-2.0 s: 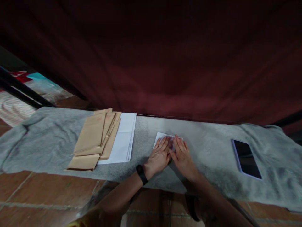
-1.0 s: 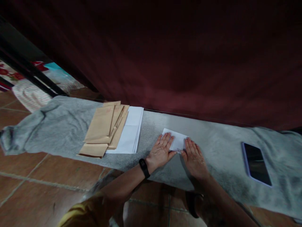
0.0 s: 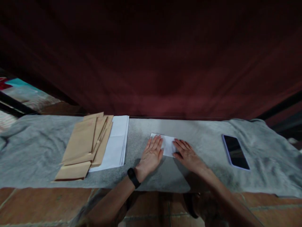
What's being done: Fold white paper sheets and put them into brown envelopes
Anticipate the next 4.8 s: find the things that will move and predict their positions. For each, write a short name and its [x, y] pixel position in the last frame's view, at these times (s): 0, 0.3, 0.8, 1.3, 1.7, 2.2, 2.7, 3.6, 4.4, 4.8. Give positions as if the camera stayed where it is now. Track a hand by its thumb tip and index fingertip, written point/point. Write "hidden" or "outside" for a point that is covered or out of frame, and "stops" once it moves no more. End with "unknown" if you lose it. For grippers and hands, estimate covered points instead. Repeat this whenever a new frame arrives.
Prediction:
left hand: [162, 151]/[162, 140] [172, 162]/[174, 150] [171, 168]/[176, 157] [166, 161]/[168, 157] [165, 157]/[165, 145] [163, 153]/[160, 141] [165, 154]/[163, 143] [174, 179]/[174, 161] [176, 183]/[174, 162] [175, 183]/[175, 165]
right hand: [176, 154]/[173, 143] [176, 152]/[173, 143] [174, 140]/[170, 136] [174, 145]/[174, 147] [170, 150]/[173, 150] [172, 152]/[173, 152] [167, 143]/[164, 140] [159, 141]/[157, 135] [157, 141]/[156, 134] [160, 148]/[158, 140]

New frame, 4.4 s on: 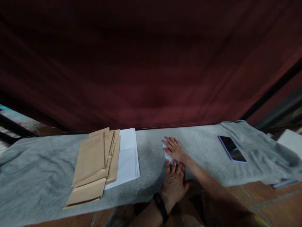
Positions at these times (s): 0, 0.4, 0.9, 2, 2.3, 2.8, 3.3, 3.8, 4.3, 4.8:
folded white paper sheet: [171, 151] [171, 151] [172, 149] [173, 151] [174, 150] [174, 150] [174, 150] [172, 149] [171, 151] [172, 137]
left hand: [192, 184]/[186, 165] [192, 185]/[187, 169] [178, 169]/[180, 162] [171, 147]/[168, 140] [177, 148]/[175, 140] [176, 146]/[175, 139] [175, 151]/[172, 143] [181, 163]/[179, 152] [165, 152]/[163, 144] [167, 146]/[170, 140]
right hand: [165, 149]/[162, 142] [169, 154]/[166, 148] [173, 153]/[168, 148] [170, 177]/[170, 162] [167, 180]/[168, 165] [170, 181]/[169, 165] [182, 155]/[176, 153] [177, 150]/[173, 145] [176, 150]/[173, 143] [183, 138]/[176, 138]

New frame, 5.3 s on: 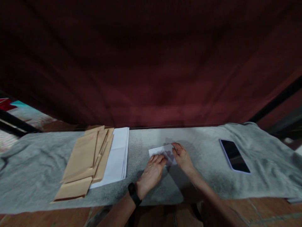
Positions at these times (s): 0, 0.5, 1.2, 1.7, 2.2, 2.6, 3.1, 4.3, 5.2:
left hand: [161, 165]/[168, 165] [159, 163]/[161, 154] [166, 168]/[160, 152] [163, 165]/[164, 152] [159, 162]/[153, 150] [157, 162]/[153, 150] [161, 166]/[163, 153] [156, 166]/[153, 153] [129, 154]/[128, 145]
right hand: [174, 149]/[170, 145] [164, 160]/[163, 151] [172, 151]/[169, 145] [162, 160]/[160, 150] [168, 161]/[169, 149] [171, 162]/[173, 149] [163, 167]/[163, 153] [160, 166]/[159, 153] [163, 167]/[165, 153]

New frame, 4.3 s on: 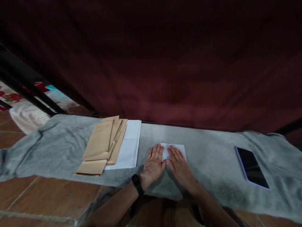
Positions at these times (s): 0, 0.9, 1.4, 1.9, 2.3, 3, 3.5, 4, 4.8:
brown envelope: [100, 139] [100, 139] [96, 137] [98, 136] [142, 130] [163, 137] [168, 140] [164, 150] [161, 149]
left hand: [165, 161]/[163, 148] [140, 145]/[139, 136] [104, 141]/[90, 142] [87, 131]/[86, 132] [139, 137]/[137, 134] [162, 146]/[158, 145] [172, 158]/[175, 144] [167, 163]/[172, 141] [169, 161]/[172, 141]
right hand: [169, 161]/[169, 149] [171, 163]/[175, 150] [170, 162]/[175, 149] [170, 161]/[174, 149] [169, 154]/[169, 146] [179, 148]/[176, 144] [188, 145]/[185, 143] [182, 152]/[179, 148] [185, 146]/[181, 145]

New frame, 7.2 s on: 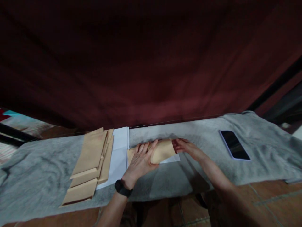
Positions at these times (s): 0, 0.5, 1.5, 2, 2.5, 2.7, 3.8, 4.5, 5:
folded white paper sheet: [169, 160] [164, 153] [172, 142] [174, 143] [173, 143] [172, 143] hidden hidden hidden
brown envelope: [152, 154] [136, 151] [140, 151] [142, 150] [143, 150] [147, 150] [153, 148] [161, 137] [159, 139]
left hand: [156, 163]/[156, 141] [138, 160]/[138, 139] [142, 162]/[141, 138] [143, 160]/[142, 138] [145, 160]/[144, 137] [149, 160]/[149, 137] [155, 160]/[156, 138] [165, 155]/[160, 145] [161, 159]/[156, 147]
right hand: [176, 140]/[173, 144] [173, 150]/[175, 148] [178, 138]/[181, 139] [180, 139]/[184, 139] [178, 139]/[182, 139] [174, 139]/[176, 141] [172, 143]/[171, 137] [173, 149]/[172, 145] [176, 151]/[173, 148]

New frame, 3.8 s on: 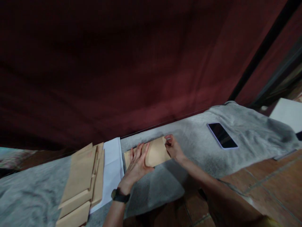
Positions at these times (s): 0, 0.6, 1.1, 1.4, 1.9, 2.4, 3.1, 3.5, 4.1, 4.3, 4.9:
brown envelope: [147, 155] [152, 143] [152, 145] [155, 148] stops
left hand: [151, 167]/[148, 144] [159, 159]/[153, 151] [156, 165]/[151, 153] [155, 169]/[151, 154] [161, 153]/[161, 145] [158, 143]/[160, 136] [161, 154]/[162, 145] [163, 167]/[162, 153] [157, 165]/[158, 154] [155, 164]/[152, 154] [155, 165]/[152, 154]
right hand: [165, 146]/[163, 140] [165, 152]/[165, 148] [169, 154]/[167, 150] [167, 151]/[163, 145] [165, 159]/[160, 151] [163, 162]/[160, 151] [170, 170]/[162, 157] [170, 163]/[161, 157] [163, 177]/[159, 163] [166, 172]/[162, 158] [161, 173]/[156, 160]

